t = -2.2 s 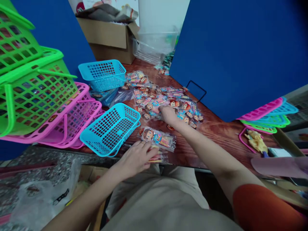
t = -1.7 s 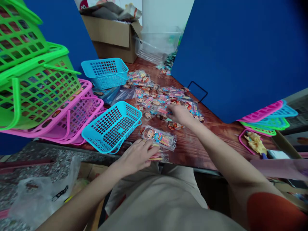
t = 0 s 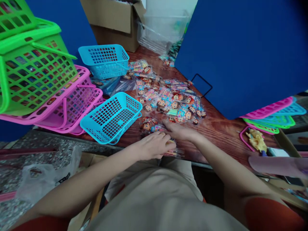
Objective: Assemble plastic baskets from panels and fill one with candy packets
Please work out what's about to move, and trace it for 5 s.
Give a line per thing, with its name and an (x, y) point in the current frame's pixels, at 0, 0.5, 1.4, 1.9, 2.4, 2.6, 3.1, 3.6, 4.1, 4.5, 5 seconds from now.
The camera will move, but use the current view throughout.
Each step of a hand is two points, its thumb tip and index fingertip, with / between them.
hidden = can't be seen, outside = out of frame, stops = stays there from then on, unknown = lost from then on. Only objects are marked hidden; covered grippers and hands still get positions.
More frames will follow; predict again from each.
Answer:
light blue plastic basket with handles: (112, 118) (112, 118) (124, 117) (143, 123) (145, 124) (144, 123) (115, 114) stops
bunch of cartoon candy packets: (166, 150) (163, 142) (171, 128) (141, 121) (142, 128) (140, 128) (119, 118) stops
stack of cartoon candy packets: hidden hidden hidden hidden hidden hidden hidden (175, 138) (167, 131) (161, 134) (169, 136)
left hand: (161, 155)/(170, 146) (163, 152)/(164, 131) (121, 143)/(129, 137) (136, 149)/(144, 142) (136, 149)/(146, 142) (136, 148)/(146, 141) (128, 135)/(130, 126) (173, 149)/(177, 137) (163, 145)/(167, 139) (162, 139)/(167, 132) (162, 136)/(162, 131)
right hand: (160, 132)/(159, 128) (166, 159)/(160, 138) (169, 141)/(172, 122) (153, 132)/(145, 114) (152, 134)/(143, 117) (147, 136)/(139, 120) (159, 116)/(157, 106) (170, 112)/(168, 112) (165, 114)/(167, 115) (162, 129)/(160, 122) (182, 140)/(182, 136)

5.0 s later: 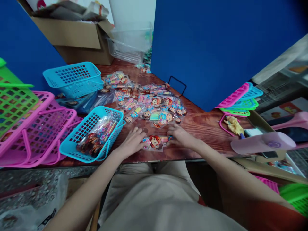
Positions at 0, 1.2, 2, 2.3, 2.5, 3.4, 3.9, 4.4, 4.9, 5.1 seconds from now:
stack of cartoon candy packets: (155, 142) (147, 142) (147, 148) (149, 149) (149, 149) (150, 148) (149, 152) (149, 156) stops
left hand: (147, 144)/(147, 139) (150, 146)/(151, 142) (136, 152)/(146, 141) (139, 152)/(146, 148) (140, 152)/(147, 148) (138, 152)/(146, 149) (134, 155)/(146, 144) (136, 158)/(149, 149) stops
right hand: (168, 142)/(168, 139) (155, 136)/(156, 131) (158, 122)/(153, 121) (157, 115)/(155, 112) (147, 110)/(152, 106) (155, 119)/(154, 113) (149, 112)/(147, 113) (158, 125)/(158, 127) (157, 131)/(155, 132) (170, 134)/(170, 136)

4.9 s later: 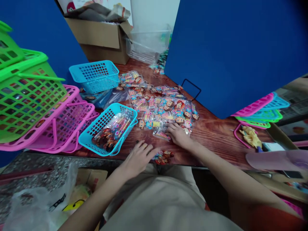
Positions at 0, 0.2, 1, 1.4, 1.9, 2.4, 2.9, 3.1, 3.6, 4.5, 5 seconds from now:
stack of cartoon candy packets: (161, 157) (160, 157) (161, 161) (162, 161) (164, 162) (169, 164) (170, 161) (171, 161) (169, 158) stops
cartoon packet with yellow candy: (153, 124) (153, 124) (153, 124) (153, 124) (153, 124) (153, 124) (145, 142) (144, 139) (143, 128) hidden hidden
left hand: (146, 157)/(159, 149) (147, 156)/(159, 149) (146, 161)/(160, 153) (147, 161)/(160, 153) (147, 162)/(161, 154) (157, 162)/(170, 157) (161, 161)/(171, 152) (161, 161)/(170, 154) (162, 161)/(169, 153) (160, 160)/(168, 154) (159, 158)/(167, 152)
right hand: (168, 132)/(166, 133) (181, 137)/(181, 139) (165, 135)/(165, 136) (175, 133)/(174, 134) (167, 128)/(167, 123) (175, 136)/(176, 137) (157, 132)/(154, 129) (153, 139)/(150, 136) (150, 125)/(146, 126) (162, 132)/(163, 131) (195, 128)/(198, 122)

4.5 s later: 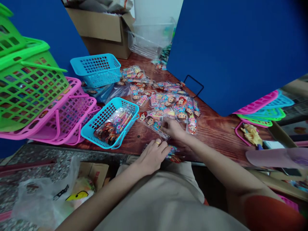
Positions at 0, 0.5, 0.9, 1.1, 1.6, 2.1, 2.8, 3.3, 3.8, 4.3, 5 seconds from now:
stack of cartoon candy packets: (169, 153) (169, 151) (169, 150) (169, 151) (168, 151) (169, 152) (169, 153) (169, 152) (168, 147) (167, 148) (159, 147)
cartoon packet with pastel candy: hidden (201, 125) (203, 122) (174, 129) (167, 130) (169, 127) (176, 133) (176, 133) hidden hidden hidden
left hand: (161, 154)/(168, 148) (159, 153)/(168, 147) (159, 154)/(167, 147) (159, 154)/(168, 147) (159, 154)/(168, 147) (159, 153)/(168, 148) (159, 154)/(168, 148) (159, 154)/(167, 148) (161, 153)/(167, 146) (156, 152)/(164, 144) (149, 152)/(156, 146)
right hand: (163, 127)/(164, 126) (197, 124)/(200, 118) (203, 119)/(205, 116) (179, 126)/(181, 124) (167, 135)/(166, 122) (167, 131)/(170, 123) (180, 127)/(177, 126) (175, 133)/(172, 129) (169, 141)/(167, 139) (170, 120)/(170, 111) (162, 120)/(163, 116)

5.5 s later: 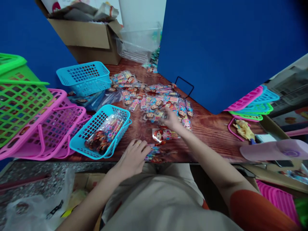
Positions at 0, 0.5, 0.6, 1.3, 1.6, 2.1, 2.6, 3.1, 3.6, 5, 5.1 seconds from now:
right hand: (159, 118)/(160, 111) (179, 126)/(174, 124) (180, 120)/(177, 116) (172, 120)/(174, 110) (195, 127)/(186, 121) (193, 120)/(195, 114) (193, 134)/(196, 126) (193, 128)/(197, 126) (181, 132)/(175, 125) (183, 134)/(187, 132) (182, 135)/(187, 128)

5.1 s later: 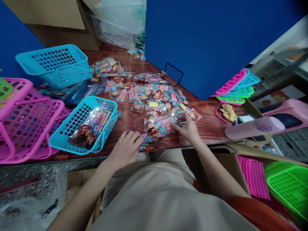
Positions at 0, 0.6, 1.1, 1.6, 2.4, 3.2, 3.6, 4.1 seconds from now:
stack of cartoon candy packets: (146, 142) (145, 139) (143, 134) (143, 130) (142, 132) stops
cartoon packet with green candy: (187, 117) (187, 117) (187, 117) (187, 117) (191, 126) (190, 121) (186, 120) (180, 120)
left hand: (137, 148)/(143, 141) (138, 147)/(144, 130) (149, 129)/(145, 126) (146, 125)/(144, 122) (134, 138)/(137, 125) stops
right hand: (172, 123)/(176, 116) (162, 130)/(161, 121) (158, 122)/(158, 117) (152, 121)/(148, 118) (189, 129)/(182, 121) (194, 124)/(196, 126) (189, 124)/(189, 118) (183, 126)/(184, 122)

